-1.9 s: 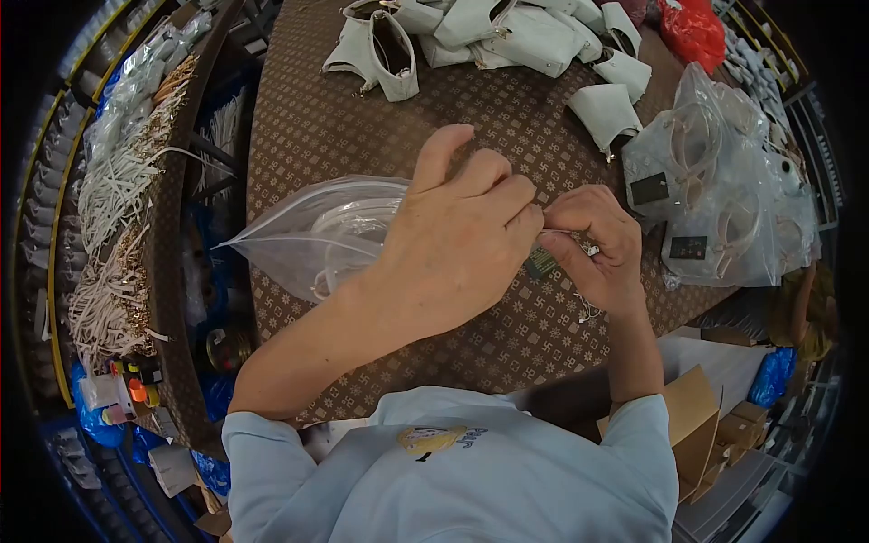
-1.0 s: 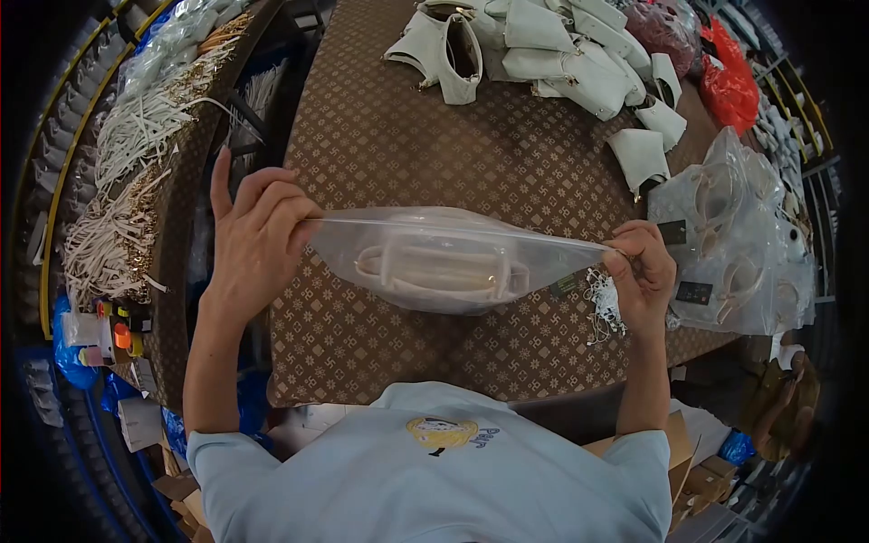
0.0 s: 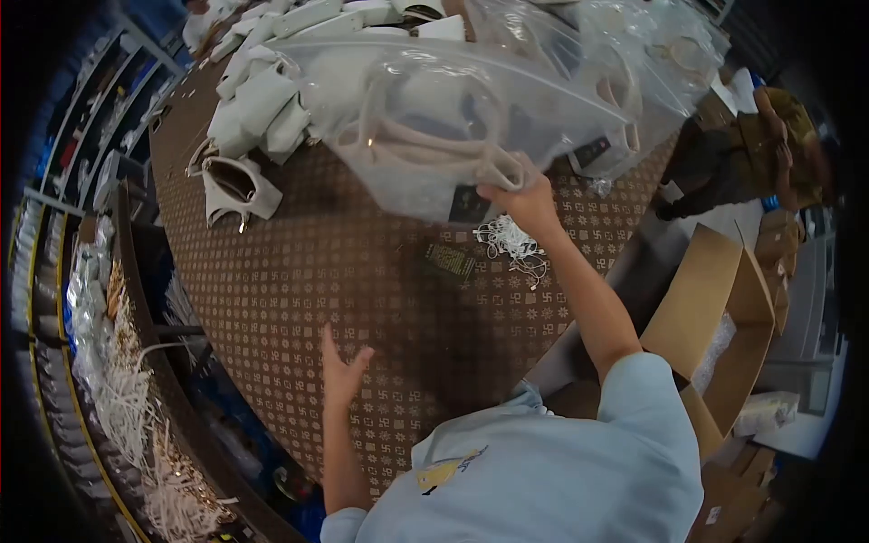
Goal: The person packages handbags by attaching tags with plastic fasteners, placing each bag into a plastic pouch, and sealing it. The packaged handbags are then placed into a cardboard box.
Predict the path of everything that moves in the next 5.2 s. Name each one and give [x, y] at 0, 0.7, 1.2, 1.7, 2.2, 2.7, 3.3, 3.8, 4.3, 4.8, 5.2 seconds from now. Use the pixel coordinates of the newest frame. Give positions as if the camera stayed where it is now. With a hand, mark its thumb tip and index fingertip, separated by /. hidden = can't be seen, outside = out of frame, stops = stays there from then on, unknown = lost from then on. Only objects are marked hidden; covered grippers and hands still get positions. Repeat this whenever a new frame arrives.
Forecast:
white handbag in clear pouch: [434, 136] [600, 122] stops
white handbag in clear pouch: hidden [609, 454] [609, 454] [609, 476] [624, 437] [621, 457] hidden hidden hidden hidden hidden
white handbag in clear pouch: hidden [556, 489] [556, 489] [556, 489] [554, 485] [596, 513] [592, 491] [615, 503] [591, 473] [591, 468] [595, 465]
white handbag in clear pouch: hidden hidden hidden hidden [608, 463] [608, 463] [610, 471] [561, 502] [527, 478] stops
white handbag in clear pouch: hidden [575, 531] [575, 531] [575, 531] [575, 531] [575, 531] [575, 531] [575, 531] [576, 530] [550, 527] [517, 517]
white handbag in clear pouch: hidden [541, 536] [541, 536] [541, 536] [541, 536] [541, 536] [541, 536] [541, 536] [541, 536] [523, 538] hidden
left hand: [369, 349]/[326, 322] [412, 361]/[383, 324] [522, 460]/[534, 445] [614, 503]/[625, 487] [646, 454]/[648, 441] [609, 494]/[618, 475] [607, 459]/[613, 436] [633, 477]/[621, 467] [595, 444]/[589, 436] [595, 439]/[588, 430] [596, 437]/[589, 428]
right hand: [477, 192]/[491, 158] [607, 400]/[612, 393] [597, 491]/[582, 499] [593, 493]/[592, 495] [543, 467]/[553, 463] [584, 496]/[596, 492] [609, 483]/[604, 485] [591, 495]/[599, 491] [589, 542]/outside outside outside

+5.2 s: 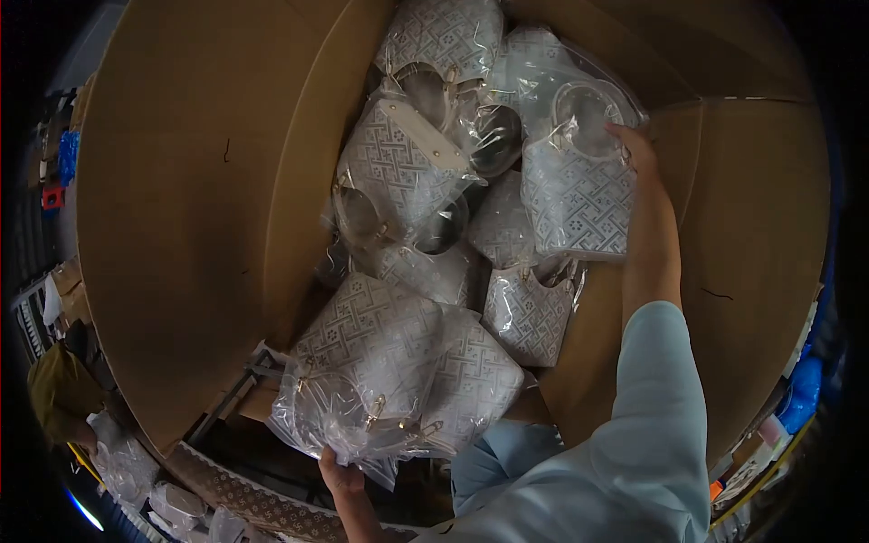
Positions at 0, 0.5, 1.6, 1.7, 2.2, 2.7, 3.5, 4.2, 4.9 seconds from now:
white handbag in clear pouch: [364, 350] [369, 349] [376, 383] [376, 378] [369, 366] [298, 516] outside outside outside
white handbag in clear pouch: [471, 377] [473, 378] [480, 384] [482, 383] [470, 400] [441, 527] outside outside outside
white handbag in clear pouch: [581, 197] [571, 259] [517, 218] [519, 221] [495, 235] [500, 331] outside outside outside
white handbag in clear pouch: hidden hidden hidden hidden [529, 309] [634, 443] outside outside outside
left hand: [326, 448]/[331, 428] [334, 438]/[337, 420] [356, 479]/[359, 462] [357, 477]/[358, 459] [367, 455]/[350, 432] outside outside outside outside
right hand: [617, 121]/[637, 114] [636, 209]/[664, 181] [591, 182]/[594, 183] [588, 192]/[588, 192] [592, 223]/[599, 204] [694, 323]/[741, 234] unknown

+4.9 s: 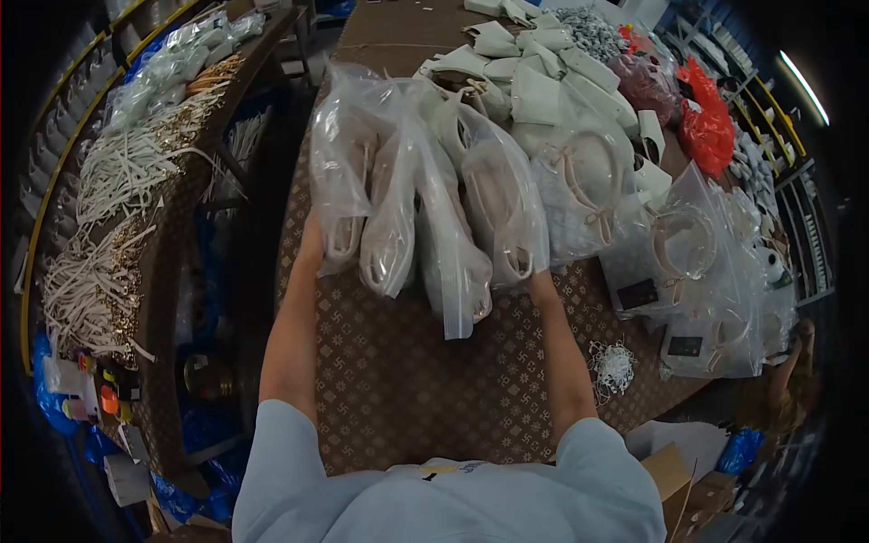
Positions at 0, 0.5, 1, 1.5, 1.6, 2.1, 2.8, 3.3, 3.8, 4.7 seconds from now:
white handbag in clear pouch: [342, 183] [305, 183] [306, 193] stops
white handbag in clear pouch: [502, 201] [514, 217] stops
white handbag in clear pouch: [581, 197] [571, 196] [661, 344] [448, 436] [444, 457] [470, 468] [441, 476] [422, 469] [447, 476] [447, 463]
left hand: [320, 209]/[328, 203] [269, 232]/[286, 218] [237, 255]/[242, 236] [353, 419]/[360, 394] [356, 439]/[366, 423] [431, 459]/[434, 450] [524, 495]/[522, 489] [500, 496]/[501, 497] [448, 512]/[443, 506] [476, 506]/[459, 497]
right hand: [524, 249]/[518, 240] [581, 225]/[598, 220] [689, 393]/[694, 381] [512, 449]/[519, 427] [532, 469]/[541, 435] [596, 460]/[602, 445] [544, 512]/[552, 488] [521, 494]/[531, 479] [507, 485]/[505, 488] [499, 472]/[488, 459]

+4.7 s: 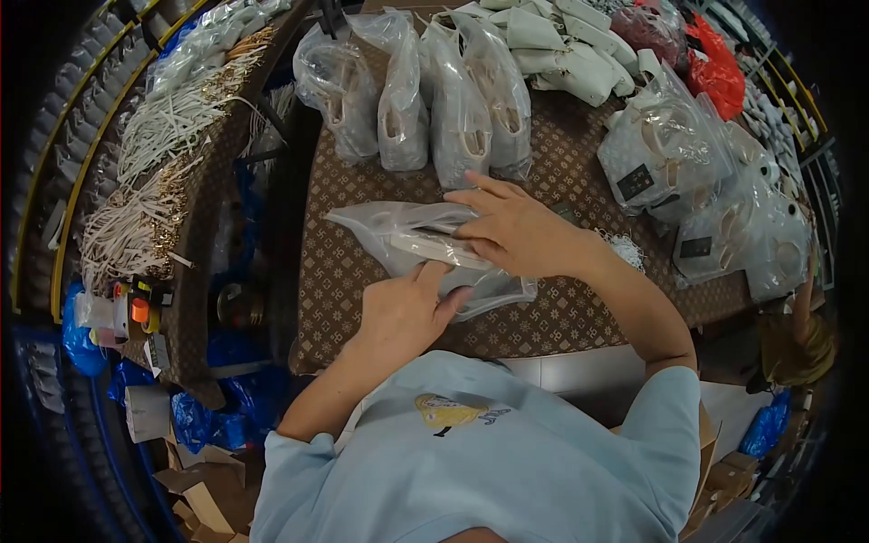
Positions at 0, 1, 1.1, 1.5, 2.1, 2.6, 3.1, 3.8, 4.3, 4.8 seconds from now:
white handbag in clear pouch: [434, 258] [450, 226] [449, 223] [449, 227] [442, 242] stops
dark green hang tag: hidden [573, 217] [573, 217] [582, 214] [581, 213] [545, 298] [538, 318] [563, 325] [527, 302] [518, 312]
thin white tag fastener: hidden hidden hidden hidden hidden hidden [605, 296] [567, 317] [571, 301] [518, 337]
left hand: [459, 293]/[440, 277] [496, 261]/[498, 248] [500, 259]/[499, 251] [504, 237]/[500, 222] [493, 285]/[474, 265] [535, 299]/[526, 309] [532, 316]/[534, 323] [548, 337]/[552, 329] [520, 307]/[529, 294] [503, 337]/[516, 324]
right hand: [478, 245]/[467, 233] [495, 279]/[503, 238] [496, 276]/[499, 239] [566, 233]/[575, 221] [570, 228]/[592, 221] [588, 289]/[597, 286] [593, 304]/[599, 308] [558, 328]/[550, 316] [600, 281]/[585, 278] [520, 338]/[521, 346]

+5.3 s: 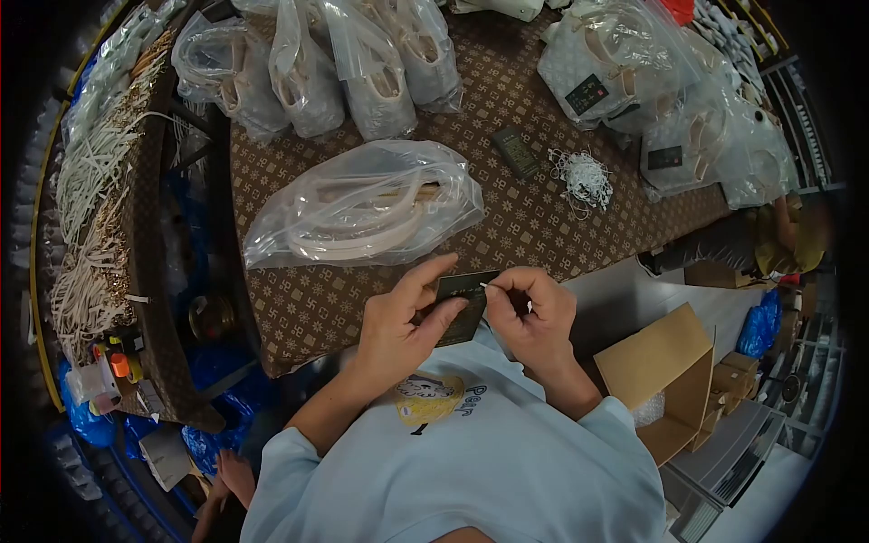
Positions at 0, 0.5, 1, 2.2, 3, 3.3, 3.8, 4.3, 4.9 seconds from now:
white handbag in clear pouch: [367, 208] [367, 208] [367, 208] [363, 196] [375, 195] [370, 186] [371, 194] stops
dark green hang tag: [462, 304] [448, 298] [413, 337] hidden hidden hidden hidden [438, 262] [429, 280]
thin white tag fastener: [485, 286] [459, 276] [441, 304] hidden hidden [400, 202] [412, 228] [421, 229] [412, 230]
left hand: [455, 305]/[448, 263] [444, 318]/[449, 271] [423, 308]/[434, 297] [395, 215]/[394, 209] [395, 213]/[393, 192] [396, 218]/[393, 205] [440, 274]/[418, 254] [419, 250]/[411, 235] [404, 243]/[421, 236]
right hand: [487, 290]/[496, 285] [459, 284]/[472, 271] [440, 308]/[444, 303] [427, 197]/[428, 193] [449, 190]/[440, 180] [417, 233]/[400, 209] [417, 220]/[421, 213] [426, 229]/[430, 219] [425, 232]/[424, 222]

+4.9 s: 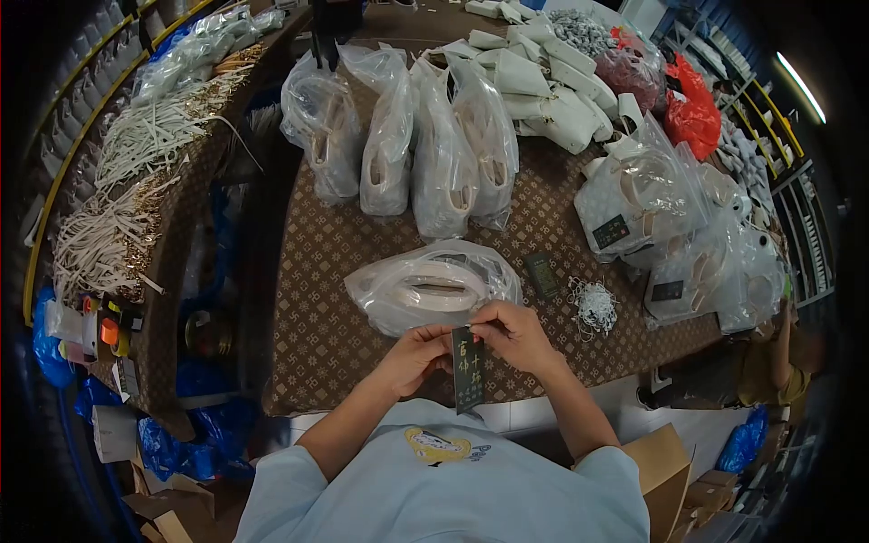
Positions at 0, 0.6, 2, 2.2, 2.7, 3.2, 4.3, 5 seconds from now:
white handbag in clear pouch: [434, 288] [434, 288] [434, 288] [434, 292] [434, 302] [442, 293] [398, 298] [426, 303]
dark green hang tag: [467, 368] [453, 337] [462, 335] [456, 333] [451, 341] hidden hidden hidden
left hand: [453, 334]/[466, 332] [447, 339]/[445, 331] [448, 333]/[451, 327] [426, 325]/[432, 306] [412, 373]/[426, 362] [406, 339]/[415, 329] [522, 328]/[540, 277] [564, 289]/[561, 286]
right hand: [474, 330]/[476, 323] [469, 335]/[472, 329] [468, 342]/[466, 330] [480, 332]/[477, 318] [473, 332]/[468, 322] [552, 287]/[563, 253] [560, 283]/[567, 273] [570, 290]/[581, 283]

